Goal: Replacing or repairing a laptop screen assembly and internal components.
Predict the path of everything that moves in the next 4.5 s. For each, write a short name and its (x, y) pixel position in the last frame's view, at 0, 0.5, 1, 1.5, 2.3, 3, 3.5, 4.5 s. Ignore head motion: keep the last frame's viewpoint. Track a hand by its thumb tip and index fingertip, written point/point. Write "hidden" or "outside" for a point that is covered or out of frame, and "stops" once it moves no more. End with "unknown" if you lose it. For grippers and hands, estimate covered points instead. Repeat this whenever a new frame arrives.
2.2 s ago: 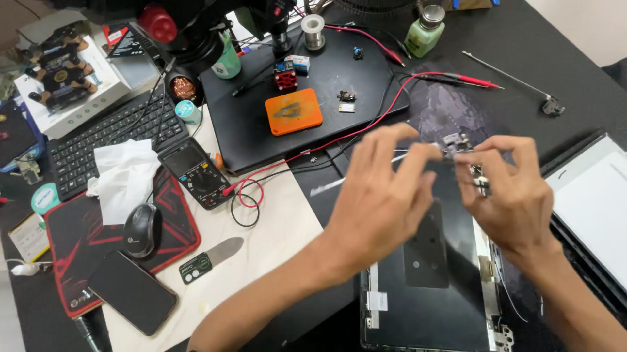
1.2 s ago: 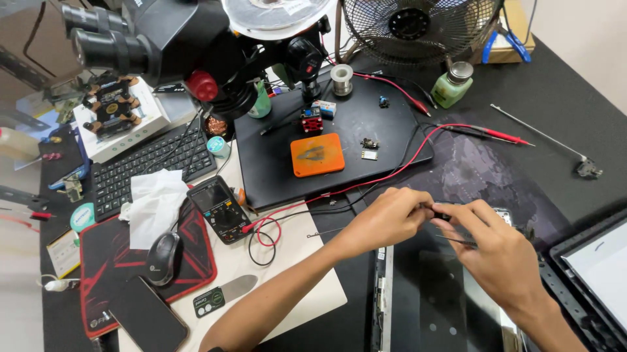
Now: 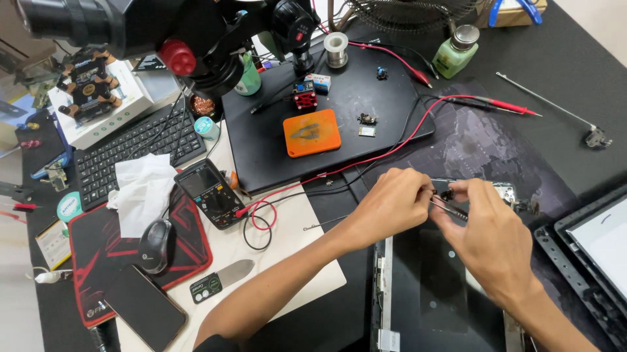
metal laptop hinge with long rail: (397, 203) (416, 204) (454, 181) (476, 179) (468, 182) (465, 183) (460, 183) (459, 178)
metal tweezers: (451, 207) (494, 197) (594, 180) (574, 175) (573, 177) (575, 178) (566, 178) (557, 175)
left hand: (427, 192)/(428, 194) (440, 194)/(441, 194) (497, 176)/(505, 165) (476, 178)/(490, 171) (474, 190)/(496, 178) (474, 204)/(492, 174) (483, 214)/(518, 188) (389, 178)/(388, 171)
right hand: (437, 208)/(460, 188) (467, 201)/(469, 184) (550, 188)/(550, 170) (553, 188)/(558, 179) (554, 191)/(558, 184) (551, 192)/(556, 185) (544, 191)/(551, 184) (538, 192)/(541, 185)

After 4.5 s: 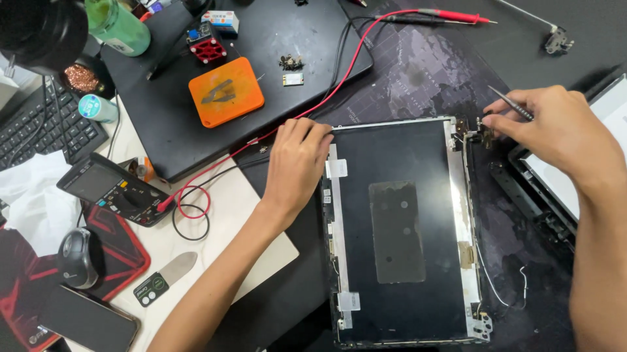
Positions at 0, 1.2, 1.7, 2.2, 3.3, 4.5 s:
metal laptop hinge with long rail: (407, 122) (395, 125) (384, 139) (403, 139) (409, 139) (409, 139)
metal tweezers: (511, 104) (458, 85) (382, 100) (410, 100) stops
small magnet covered in screws: (290, 64) (290, 64) (290, 64) (298, 70) (344, 137) (357, 143)
left hand: (327, 137)/(325, 129) (349, 155)/(328, 128) (344, 156)/(337, 136) (337, 154)/(334, 132) (349, 155)/(341, 129) (347, 163)/(353, 131)
right hand: (492, 124)/(495, 114) (444, 91)/(454, 71) (392, 112)/(380, 90) (306, 85)/(298, 65) (357, 139)/(353, 130) (376, 141)/(366, 142)

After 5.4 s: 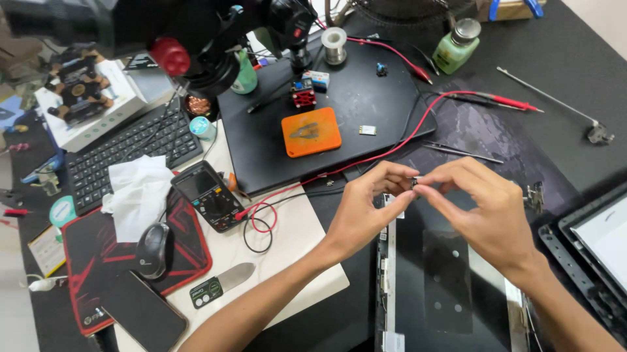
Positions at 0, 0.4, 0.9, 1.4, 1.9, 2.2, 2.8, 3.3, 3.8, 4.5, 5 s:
small magnet covered in screws: (414, 183) (413, 183) (411, 183) (397, 175) (397, 174) (410, 180) (418, 183) (401, 178) (387, 169) (379, 111) (371, 120)
left hand: (413, 194)/(412, 173) (411, 194)/(414, 173) (413, 195)/(409, 174) (399, 181)/(396, 171) (390, 174)/(393, 165) (401, 181)/(403, 169) (412, 189)/(415, 177) (397, 179)/(398, 167) (387, 174)/(388, 160) (379, 115)/(382, 106) (476, 177)/(479, 154)
right hand: (425, 191)/(426, 177) (427, 186)/(427, 171) (420, 189)/(421, 176) (425, 206)/(437, 202) (422, 222)/(431, 215) (431, 186)/(430, 176) (431, 193)/(431, 179) (428, 222)/(435, 218) (423, 211)/(433, 207) (519, 154)/(517, 146) (530, 137)/(529, 133)

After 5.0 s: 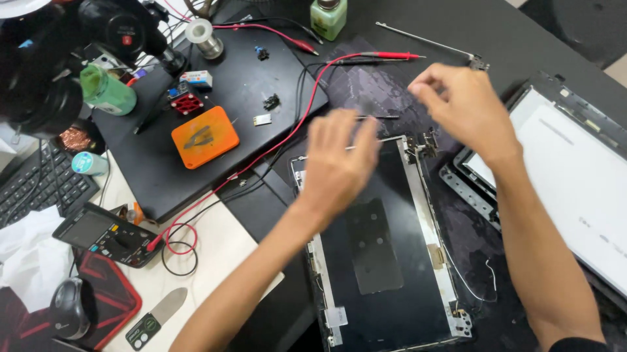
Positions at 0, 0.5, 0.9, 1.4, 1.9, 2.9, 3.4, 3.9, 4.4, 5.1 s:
black screwdriver with blue cap: hidden hidden hidden outside outside (430, 145) (357, 143) (375, 143) (370, 144) (365, 148)
tiny silver screw: (336, 192) (336, 192) (336, 192) (336, 192) (336, 192) (336, 192) (327, 186) (317, 181) (317, 168) (309, 166)
left hand: (375, 143)/(370, 120) (433, 225)/(398, 199) (407, 207)/(383, 187) (426, 220)/(407, 198) (501, 253)/(506, 235) (344, 158)/(345, 151) (324, 203)/(319, 185) (311, 189)/(314, 183) (304, 167)/(312, 163) (305, 166)/(313, 162)
right hand: (417, 89)/(417, 84) (335, 130)/(348, 127) (324, 120)/(339, 116) (357, 124)/(372, 115) (617, 253)/(615, 245) (437, 144)/(447, 120) (356, 149)/(356, 134) (383, 148)/(385, 126) (376, 147)/(382, 132) (368, 153)/(376, 133)

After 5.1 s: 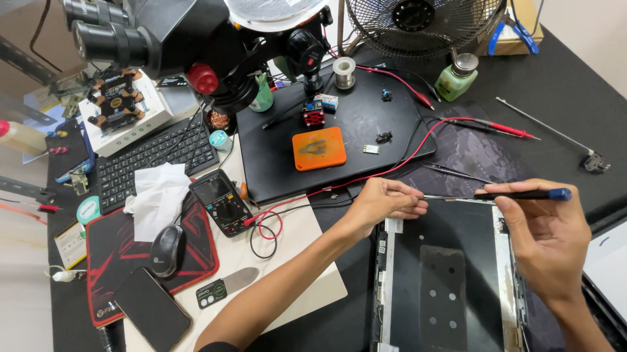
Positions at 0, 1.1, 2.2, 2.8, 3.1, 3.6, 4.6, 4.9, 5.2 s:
black screwdriver with blue cap: (502, 196) (610, 177) (574, 184) (560, 188) (560, 190) (560, 192) (554, 183) (552, 176) (555, 182)
left hand: (415, 197)/(420, 196) (452, 230)/(473, 211) (473, 230)/(505, 213) (469, 225)/(503, 210) (465, 223)/(505, 214) (468, 223)/(502, 213) (457, 227)/(495, 207) (448, 221)/(474, 202) (408, 169)/(419, 161)
right hand: (504, 201)/(518, 186) (613, 184)/outside (575, 187)/(621, 168) (564, 178)/(612, 168) (566, 183)/(613, 175) (568, 183)/(608, 172) (557, 176)/(564, 179) (545, 177)/(550, 175) (551, 181)/(558, 179)

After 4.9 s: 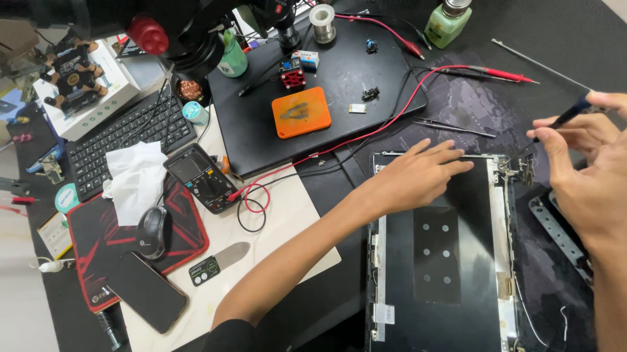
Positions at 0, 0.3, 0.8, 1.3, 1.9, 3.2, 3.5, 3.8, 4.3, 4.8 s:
small magnet covered in screws: (370, 94) (370, 94) (370, 94) (370, 94) (370, 94) (472, 163) (489, 175) (492, 184) (502, 185) (501, 190)
black screwdriver with blue cap: (552, 127) (555, 133) (554, 126) (554, 129) (560, 129) (550, 180) (561, 189) (575, 196) (599, 200) (583, 208)
left hand: (442, 185)/(469, 163) (398, 133)/(409, 122) (400, 174)/(404, 163) (373, 156)/(382, 148) (377, 136)/(378, 136) (467, 157)/(484, 142) (481, 171)/(493, 158) (487, 177)/(498, 161) (490, 187)/(500, 166) (499, 197)/(516, 166)
right hand: (545, 129)/(550, 125) (551, 132)/(558, 129) (554, 126)/(552, 121) (555, 129)/(553, 124) (556, 134)/(609, 104) (512, 185)/(504, 176) (501, 203)/(505, 183) (518, 198)/(517, 184) (535, 197)/(534, 182) (526, 202)/(534, 179)

